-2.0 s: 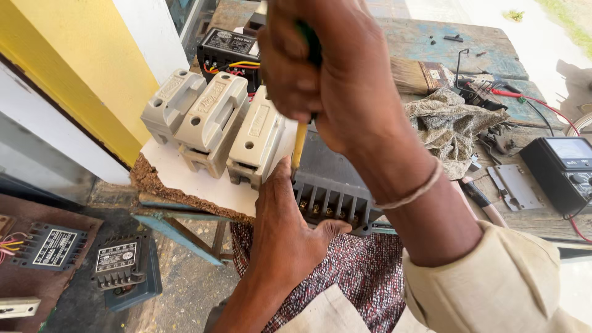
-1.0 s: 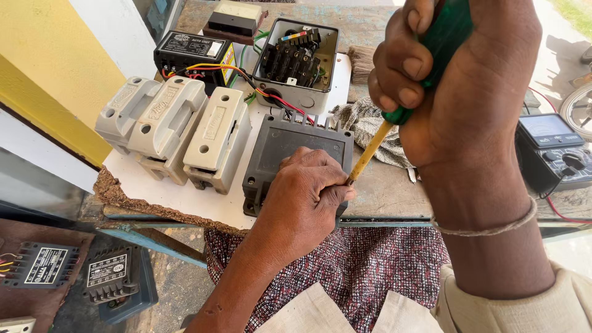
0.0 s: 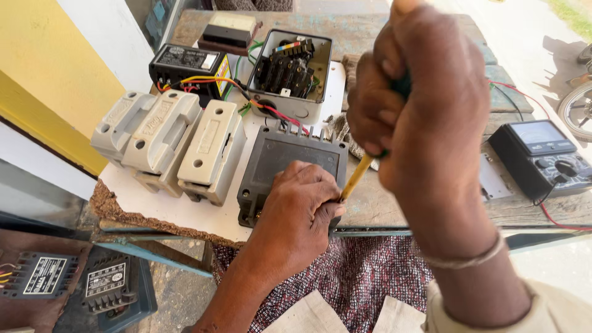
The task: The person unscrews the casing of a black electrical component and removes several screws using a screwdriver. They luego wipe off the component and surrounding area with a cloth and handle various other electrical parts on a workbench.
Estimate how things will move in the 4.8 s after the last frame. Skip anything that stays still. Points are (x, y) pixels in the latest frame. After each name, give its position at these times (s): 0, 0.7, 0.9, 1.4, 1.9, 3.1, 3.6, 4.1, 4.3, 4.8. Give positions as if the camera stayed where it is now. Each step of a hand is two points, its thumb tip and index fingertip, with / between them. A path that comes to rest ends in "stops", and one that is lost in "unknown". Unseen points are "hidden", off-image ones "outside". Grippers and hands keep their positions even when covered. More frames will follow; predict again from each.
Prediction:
green-handled screwdriver with yellow shaft: (375, 148) (393, 92) (390, 75) (384, 81) (373, 77) (377, 148) (373, 126) stops
large black component with screw terminals: (289, 172) (289, 172) (289, 172) (289, 172) (289, 172) (299, 187) (281, 184) (289, 181) (288, 166) (291, 151)
patterned cloth rag: (344, 134) (344, 134) (344, 134) (344, 134) (344, 134) (344, 134) (344, 134) (344, 134) (344, 134) (437, 59)
left hand: (340, 208)/(339, 206) (359, 151)/(356, 148) (363, 131)/(361, 128) (358, 133)/(357, 128) (356, 135)/(354, 133) (334, 225)/(303, 149) (321, 221)/(297, 158) (298, 184)/(299, 159) (328, 191)/(298, 148) (426, 200)/(411, 169)
right hand: outside/(391, 84) outside/(434, 12) outside outside/(417, 10) outside (362, 145)/(365, 113) (343, 144)/(343, 125) (314, 122)/(318, 119) (336, 124)/(339, 120) (418, 133)/(425, 115)

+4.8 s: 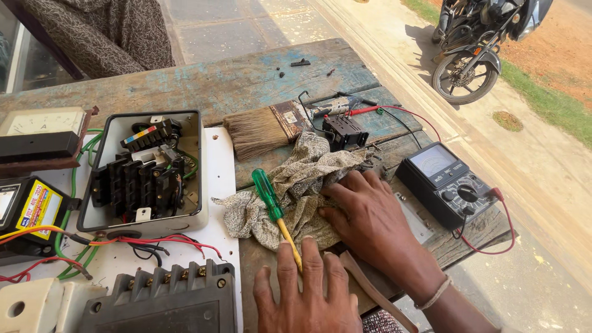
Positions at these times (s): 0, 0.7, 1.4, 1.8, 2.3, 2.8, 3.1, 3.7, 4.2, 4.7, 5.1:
patterned cloth rag: (301, 190) (449, 164) (327, 223) (327, 226) (292, 157) (289, 168) (290, 167) (309, 167) stops
grey metal plate: (416, 222) (416, 222) (416, 222) (416, 222) (416, 222) (416, 222) (416, 222) (409, 213) (401, 203) (397, 225) (397, 225)
pink-handled pliers: (363, 277) (363, 277) (363, 277) (363, 277) (363, 277) (356, 237) (362, 219) (370, 213) stops
left hand: (350, 293)/(326, 258) (345, 258)/(310, 194) (297, 243)/(294, 214) (273, 227)/(281, 215) (249, 195)/(243, 178) (335, 219)/(310, 177) (327, 213)/(306, 179) (364, 236)/(357, 180) (365, 244)/(362, 216) (399, 257)/(401, 191) (393, 250)/(393, 187)
right hand: (324, 213)/(326, 189) (523, 137)/(506, 130) (321, 268)/(310, 220) (346, 250)/(340, 229) (395, 197)/(390, 189) (351, 265)/(354, 219) (353, 241)/(357, 206) (428, 244)/(420, 210) (411, 233)/(413, 205) (413, 261)/(404, 238) (461, 218)/(482, 184)

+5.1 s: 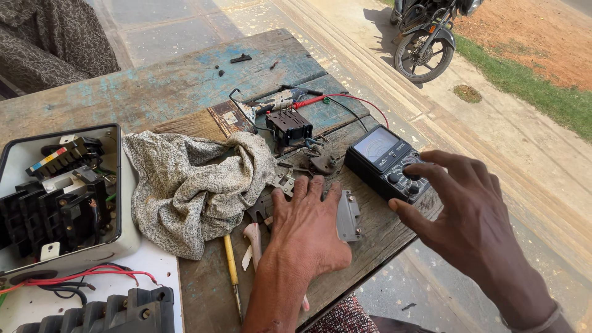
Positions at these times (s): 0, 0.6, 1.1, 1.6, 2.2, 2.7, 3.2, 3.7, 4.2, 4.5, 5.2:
large black component with screw terminals: (106, 321) (106, 321) (106, 321) (106, 321) outside outside outside outside (115, 332) (122, 326) hidden
patterned cloth rag: (197, 190) (197, 190) (197, 190) (197, 190) (224, 112) (244, 181) stops
black analog multimeter: (388, 165) (432, 142) (383, 175) (366, 203) (366, 203) (366, 203) (366, 203) hidden hidden hidden hidden
white panel board with mounted fuses and electrical units: (28, 303) (28, 303) (28, 303) (28, 303) (28, 303) (28, 303) (28, 303) (28, 303) outside outside outside
left hand: (332, 253)/(330, 183) (328, 263)/(331, 191) (350, 253)/(325, 192) (315, 269)/(274, 233) outside outside outside/(117, 314) outside outside outside outside
right hand: (394, 211)/(410, 171) (430, 173)/(465, 131) (378, 206)/(403, 158) (263, 226)/(245, 168) (306, 105)/(292, 100) (203, 281)/(179, 248) (255, 211)/(233, 201) outside/(160, 268) outside/(176, 286) outside/(182, 274) unknown

